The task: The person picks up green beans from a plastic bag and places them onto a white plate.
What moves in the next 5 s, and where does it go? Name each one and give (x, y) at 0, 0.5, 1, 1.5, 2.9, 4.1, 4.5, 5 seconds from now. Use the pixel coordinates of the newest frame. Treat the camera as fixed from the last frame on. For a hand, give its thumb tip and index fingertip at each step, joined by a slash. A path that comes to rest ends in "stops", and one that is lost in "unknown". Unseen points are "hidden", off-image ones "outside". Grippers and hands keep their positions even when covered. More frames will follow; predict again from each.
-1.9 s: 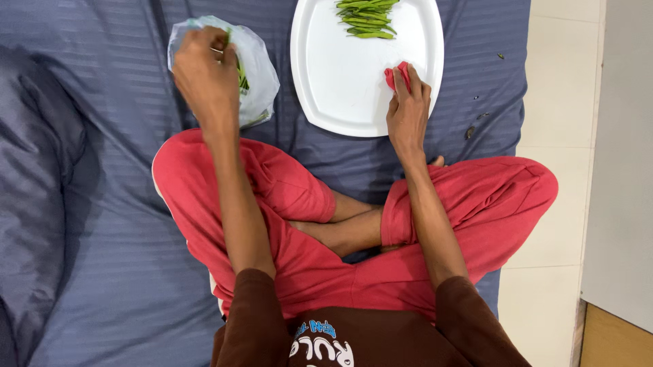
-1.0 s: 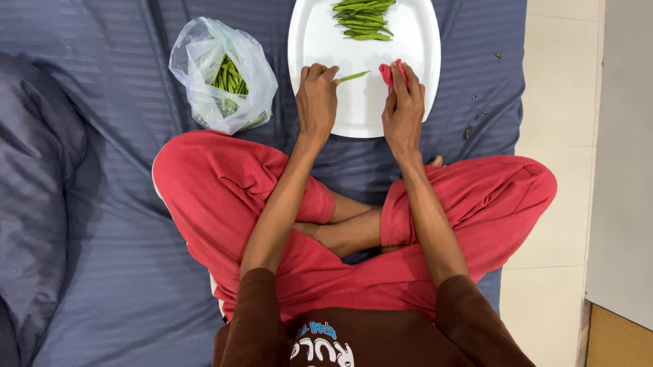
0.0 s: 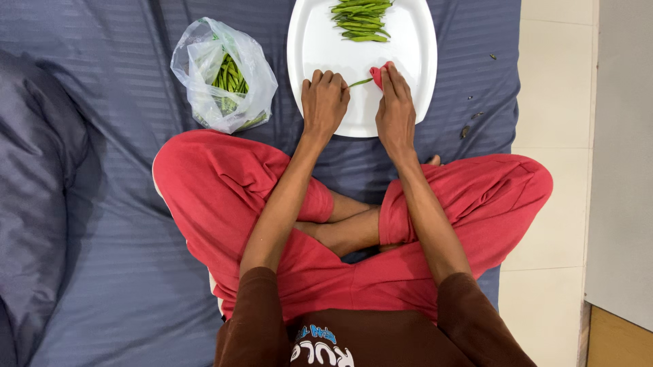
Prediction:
small red cloth: (380, 76) (363, 81) (386, 75) (363, 81) (390, 77) (355, 83) (368, 82) (361, 79)
right hand: (389, 97)/(385, 68) (378, 103)/(365, 78) (395, 97)/(392, 70) (372, 100)/(362, 81) (392, 100)/(390, 76) (368, 107)/(354, 81) (381, 99)/(372, 79) (372, 99)/(361, 78)

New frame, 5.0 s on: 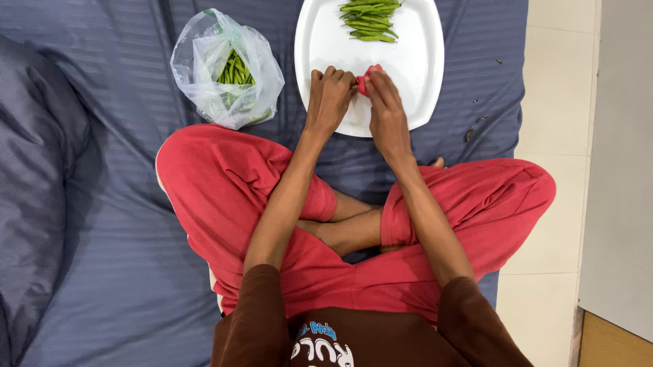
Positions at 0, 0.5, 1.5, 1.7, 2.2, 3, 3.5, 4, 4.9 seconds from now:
small red cloth: (367, 80) (380, 80) (379, 83) (392, 83) (362, 82) (363, 82) (393, 78) (391, 73) (357, 82)
green bean: (360, 87) (361, 87) (361, 87) (366, 86) hidden hidden (352, 73) (355, 88) hidden
left hand: (353, 87)/(352, 86) (350, 88)/(346, 69) (347, 90)/(345, 72) (349, 88)/(347, 72) (348, 87)/(349, 70) (350, 86)/(352, 70) (340, 91)/(341, 76) (334, 85)/(347, 72) (354, 89)/(353, 90)
right hand: (378, 100)/(368, 79) (395, 104)/(385, 76) (394, 105)/(382, 80) (405, 105)/(398, 78) (377, 106)/(363, 83) (378, 106)/(360, 84) (405, 101)/(398, 73) (402, 98)/(396, 70) (367, 101)/(362, 75)

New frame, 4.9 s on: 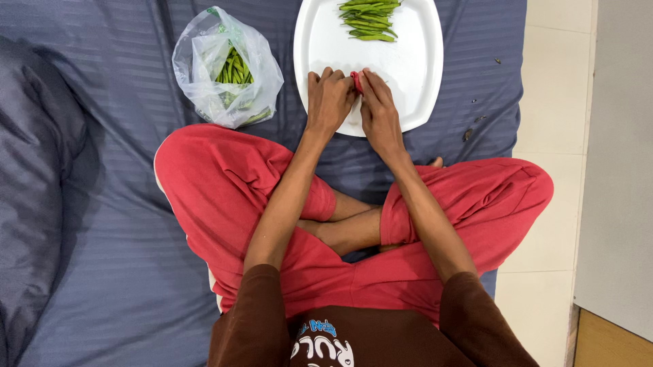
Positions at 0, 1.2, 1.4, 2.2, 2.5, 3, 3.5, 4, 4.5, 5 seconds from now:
small red cloth: (357, 82) (367, 81) (378, 78) (364, 84) (386, 76) (376, 81) (368, 78) (392, 80) (391, 76) (373, 81)
green bean: hidden hidden (363, 87) (365, 86) (366, 86) (360, 86) (358, 87) (359, 71) (360, 86) (356, 84)
left hand: (354, 89)/(352, 90) (348, 89)/(347, 88) (346, 87)/(346, 89) (344, 90)/(345, 87) (349, 88)/(346, 87) (352, 86)/(345, 84) (349, 87)/(347, 85) (353, 95)/(355, 87) (356, 91)/(349, 80) (340, 87)/(340, 84)
right hand: (366, 101)/(362, 74) (375, 105)/(366, 79) (387, 98)/(378, 74) (373, 104)/(364, 80) (393, 95)/(388, 69) (379, 95)/(378, 73) (381, 95)/(373, 72) (401, 96)/(399, 72) (399, 92)/(397, 68) (385, 100)/(376, 77)

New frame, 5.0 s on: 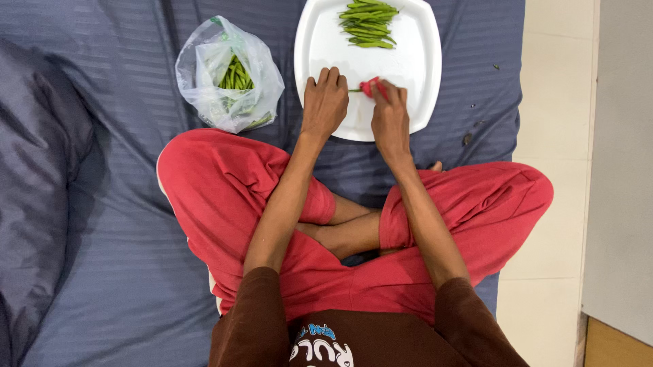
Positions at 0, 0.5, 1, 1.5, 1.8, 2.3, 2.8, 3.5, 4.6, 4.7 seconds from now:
small red cloth: (371, 88) (396, 81) (394, 79) (390, 85) (391, 85) (398, 81) (396, 83) (380, 84) (400, 82) (405, 79)
green bean: (355, 91) (351, 19) hidden hidden hidden hidden hidden hidden hidden hidden
left hand: (339, 94)/(339, 91) (354, 42)/(352, 42) (230, 44)/(229, 45) (227, 76)/(218, 61) (231, 52)/(224, 44) (365, 83)/(360, 81) (358, 95)/(351, 95) stops
right hand: (383, 106)/(374, 83) (398, 102)/(397, 76) (394, 98)/(395, 73) (393, 103)/(391, 80) (391, 103)/(392, 79) (401, 103)/(403, 73) (398, 94)/(403, 64) (382, 99)/(383, 77) (399, 92)/(403, 73) (406, 90)/(412, 68)

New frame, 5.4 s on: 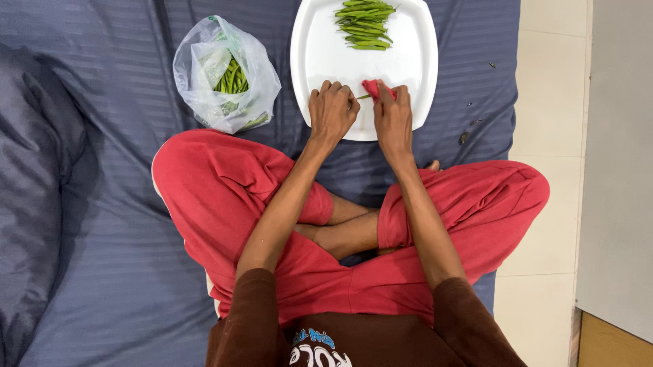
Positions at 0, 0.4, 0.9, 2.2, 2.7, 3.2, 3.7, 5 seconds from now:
small red cloth: (377, 90) (401, 84) (368, 94) (398, 83) (395, 87) (394, 87) (368, 91) (391, 85)
green bean: (364, 97) (369, 94) hidden (364, 94) (360, 99) (366, 85) (372, 82) (369, 87)
left hand: (353, 100)/(348, 104) (351, 99)/(348, 100) (354, 101)/(351, 101) (349, 102)/(343, 103) (352, 93)/(366, 82) (356, 90)/(350, 83) (349, 91)/(348, 88) (361, 93)/(358, 87)
right hand: (380, 102)/(380, 80) (404, 93)/(408, 72) (373, 104)/(372, 84) (401, 93)/(402, 74) (397, 98)/(399, 77) (396, 96)/(400, 74) (367, 102)/(364, 80) (393, 96)/(391, 76)

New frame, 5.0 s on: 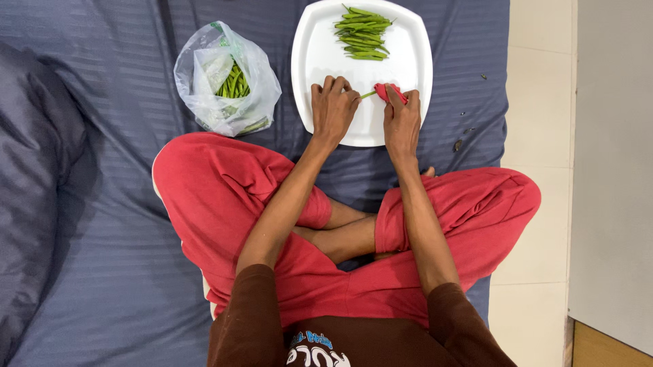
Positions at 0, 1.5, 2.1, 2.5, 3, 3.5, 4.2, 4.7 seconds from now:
small red cloth: (389, 93) (392, 93) (382, 94) (394, 96) (393, 96) (365, 102) (384, 92) (382, 91)
green bean: (367, 95) (371, 98) (366, 100) (358, 94) (365, 101) (373, 94) (371, 61) (369, 34)
left hand: (359, 101)/(357, 95) (359, 105)/(356, 104) (356, 105)/(353, 101) (357, 110)/(352, 113) (343, 96)/(349, 93) (354, 99)/(350, 93) (354, 71)/(350, 68) (302, 33)/(308, 19)
right hand: (390, 104)/(389, 84) (397, 103)/(399, 83) (386, 105)/(382, 87) (396, 107)/(396, 87) (396, 104)/(398, 84) (365, 111)/(364, 90) (387, 103)/(390, 82) (383, 103)/(386, 82)

